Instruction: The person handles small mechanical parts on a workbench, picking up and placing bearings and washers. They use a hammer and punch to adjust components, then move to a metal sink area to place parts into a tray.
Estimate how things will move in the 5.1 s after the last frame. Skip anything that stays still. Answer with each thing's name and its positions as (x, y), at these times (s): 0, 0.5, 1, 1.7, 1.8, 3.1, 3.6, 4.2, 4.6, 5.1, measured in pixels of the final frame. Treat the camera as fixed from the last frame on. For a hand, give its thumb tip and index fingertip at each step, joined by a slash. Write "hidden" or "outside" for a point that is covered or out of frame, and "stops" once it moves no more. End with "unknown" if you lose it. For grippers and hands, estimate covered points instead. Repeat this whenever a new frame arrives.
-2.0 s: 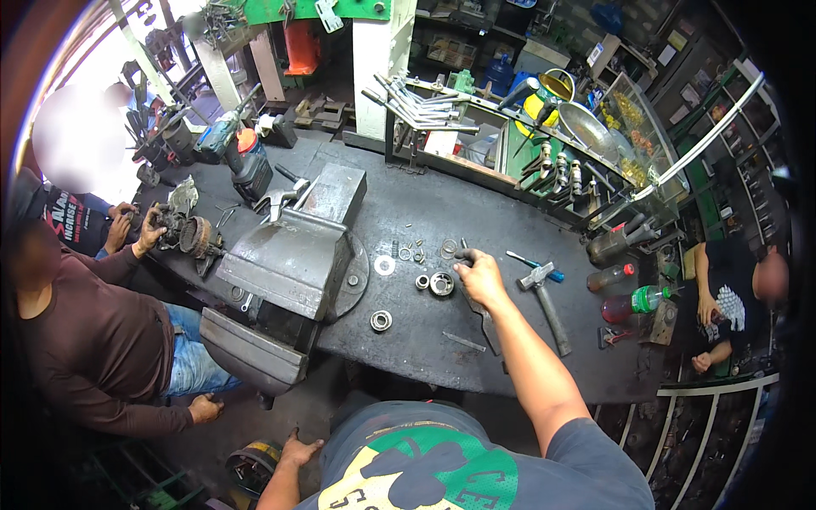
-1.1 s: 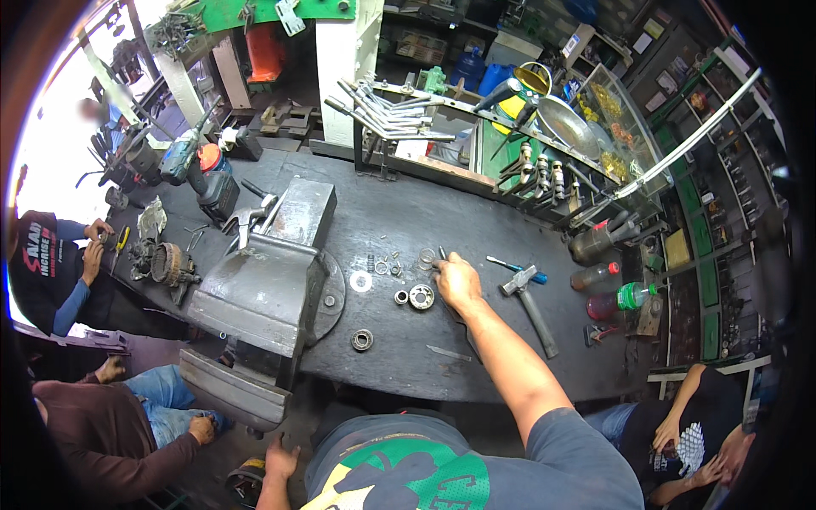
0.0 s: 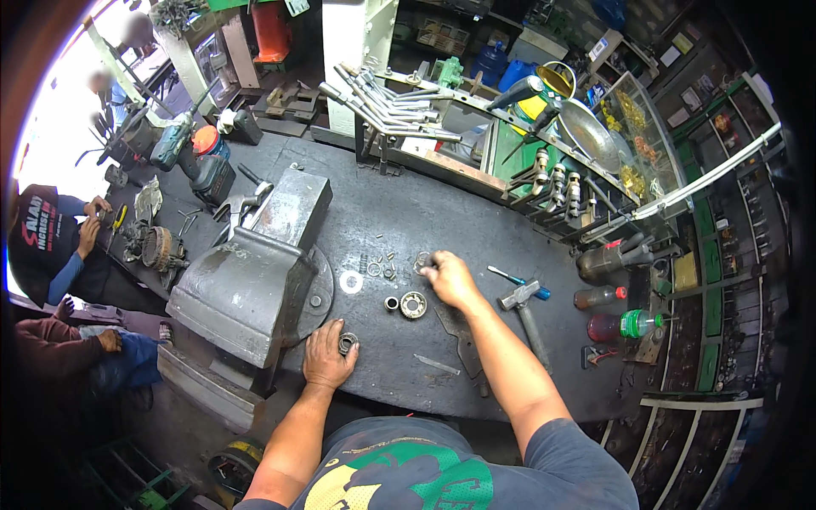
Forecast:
right hand: (425, 272)/(429, 266) (438, 257)/(433, 250) (433, 262)/(424, 252) (413, 279)/(418, 273) (410, 280)/(417, 273) (414, 280)/(415, 272) (415, 255)/(407, 249) (436, 274)/(454, 257) (412, 308)/(417, 282) (403, 318)/(396, 289)

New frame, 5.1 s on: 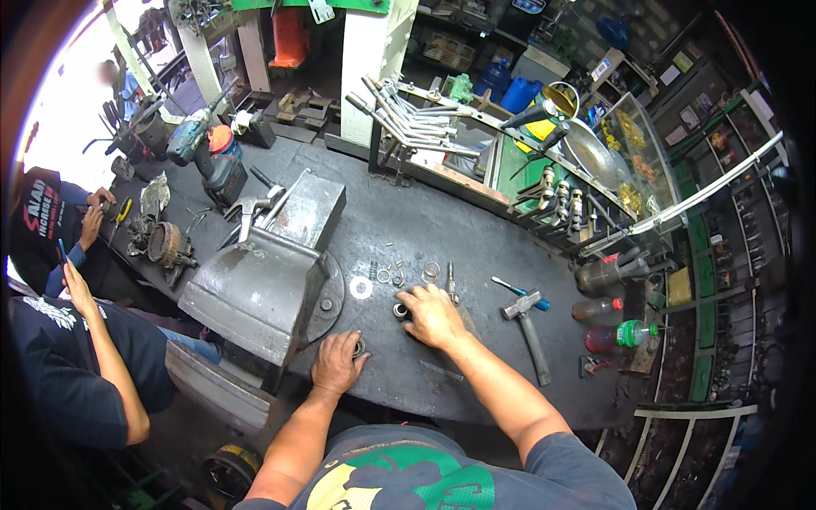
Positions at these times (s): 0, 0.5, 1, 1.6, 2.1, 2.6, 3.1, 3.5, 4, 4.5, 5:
splined steel shaft: (451, 283) (451, 283) (451, 278) (342, 390) (346, 393) (331, 389) stops
round metal clutch housing: (420, 312) (420, 312) (420, 312) (420, 312) (368, 362) (353, 375) stops
small steel pinion gear: (358, 346) (364, 350) (371, 354) (365, 370) hidden hidden hidden hidden hidden hidden hidden
short steel sleeve: (400, 310) (362, 357) (354, 368) (353, 386) (355, 386) hidden hidden hidden hidden hidden hidden
bunch of small rollers and springs: (398, 270) (398, 270) (398, 270) (398, 270) (398, 270) (398, 270) (398, 270) (403, 274) (413, 272) (423, 290) (413, 277)
left hand: (365, 356)/(357, 332) (347, 337)/(367, 334) (348, 346)/(365, 333) (347, 369)/(365, 349) (334, 358)/(366, 351) (335, 369)/(361, 351) (334, 371)/(368, 355) stops
right hand: (408, 325)/(402, 296) (368, 367)/(368, 348) (439, 288)/(456, 284) (397, 333)/(419, 307) (369, 379)/(373, 337) (390, 303)/(394, 288) (366, 290)/(370, 281) (401, 285)/(407, 276) (411, 276)/(416, 268) (419, 292)/(422, 289) (415, 281)/(414, 272)

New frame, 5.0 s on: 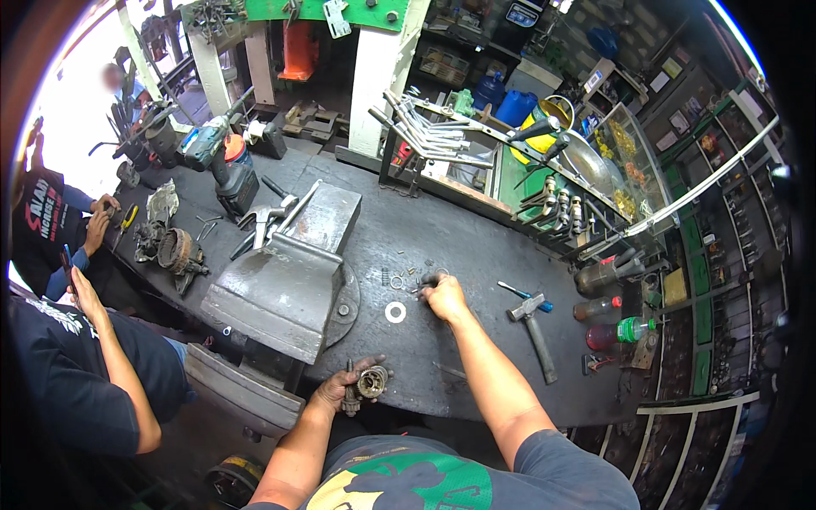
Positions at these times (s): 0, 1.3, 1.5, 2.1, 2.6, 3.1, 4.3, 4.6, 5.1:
bunch of small rollers and springs: (425, 283) hidden hidden hidden hidden hidden hidden hidden (442, 266)
right hand: (425, 288)/(424, 280) (417, 294)/(417, 292) (413, 296)/(415, 293) (393, 286)/(391, 277) (381, 277)/(377, 271) (416, 282)/(426, 277) (420, 275)/(417, 270) (418, 279)/(419, 274) (437, 264)/(433, 259)

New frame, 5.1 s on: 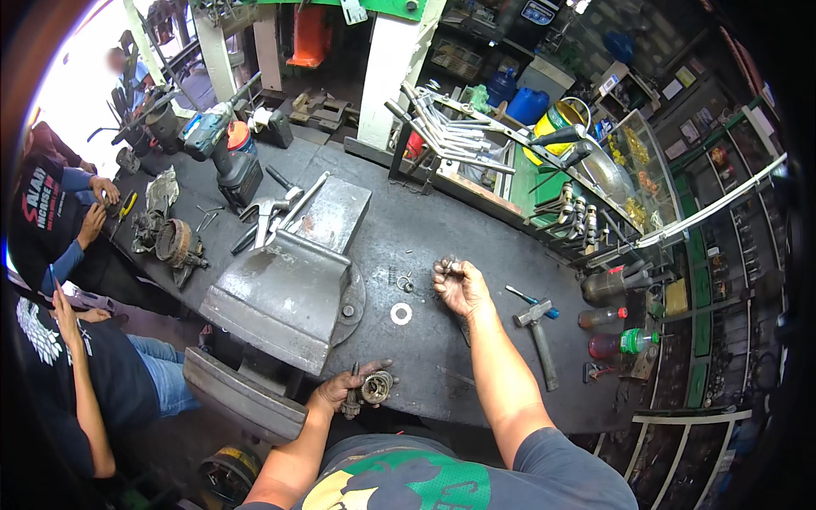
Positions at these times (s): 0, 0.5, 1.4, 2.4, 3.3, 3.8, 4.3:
splined steel shaft: (352, 394) (351, 395) (351, 395) (348, 394) (347, 394) (350, 393) (340, 455)
round metal clutch housing: (376, 388) (375, 388) (374, 389) (371, 387) (371, 387) (374, 385) (353, 438)
left hand: (358, 379)/(391, 365) (356, 380)/(389, 364) (356, 381)/(390, 366) (352, 379)/(384, 365) (352, 378)/(385, 364) (355, 377)/(388, 363) (334, 443)/(351, 410)
right hand: (446, 267)/(442, 261) (411, 276)/(414, 270) (410, 255)/(413, 249) (382, 285)/(385, 272) (397, 315)/(407, 302) (450, 353)/(461, 350) (459, 417)/(464, 406)

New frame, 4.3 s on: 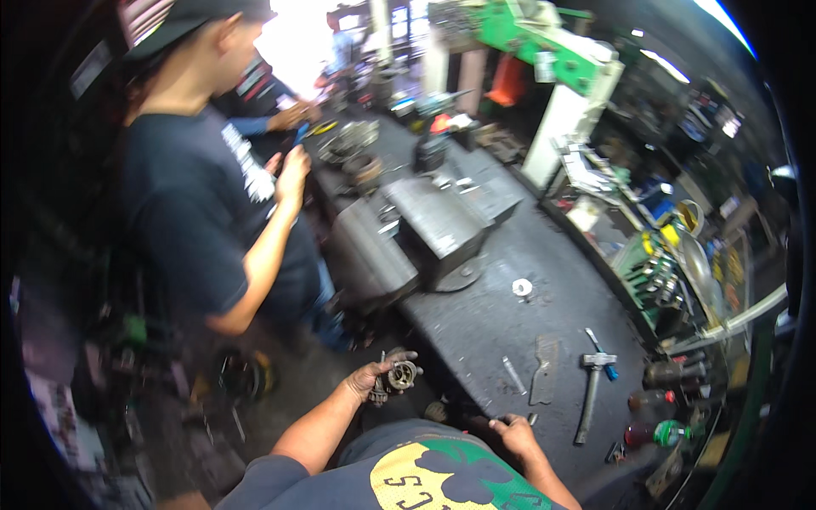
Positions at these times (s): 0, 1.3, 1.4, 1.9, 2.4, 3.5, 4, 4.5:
round metal clutch housing: (402, 375) (216, 441) (209, 429) (181, 357) (155, 278) (161, 246) (170, 225) (199, 186)
left hand: (387, 364)/(415, 355) (197, 445)/(216, 433) (194, 430)/(208, 420) (167, 357)/(181, 350) (148, 267)/(163, 269) (156, 235)/(166, 236) (167, 218)/(179, 219) (197, 180)/(203, 179)
right hand: (491, 423)/(499, 421) (384, 426)/(394, 418) (367, 416)/(380, 414) (327, 374)/(343, 378) (289, 388)/(296, 397) (241, 287)/(252, 297) unknown

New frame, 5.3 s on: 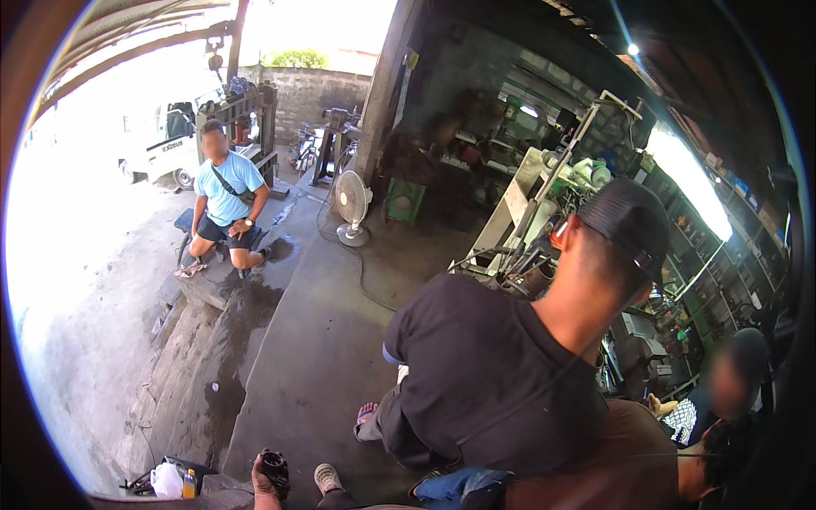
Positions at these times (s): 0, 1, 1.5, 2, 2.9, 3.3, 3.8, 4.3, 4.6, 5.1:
round metal clutch housing: (273, 464) (160, 409) (158, 438) (160, 423) (110, 387) (109, 320) (117, 263) (132, 254) (141, 235) (155, 209)
left hand: (255, 453)/(263, 449) (146, 407)/(153, 403) (147, 433)/(153, 431) (154, 429)/(157, 425) (102, 386)/(107, 385) (104, 355)/(110, 358) (113, 261)/(120, 258) (131, 247)/(136, 251) (134, 244)/(138, 247) (152, 206)/(156, 209)

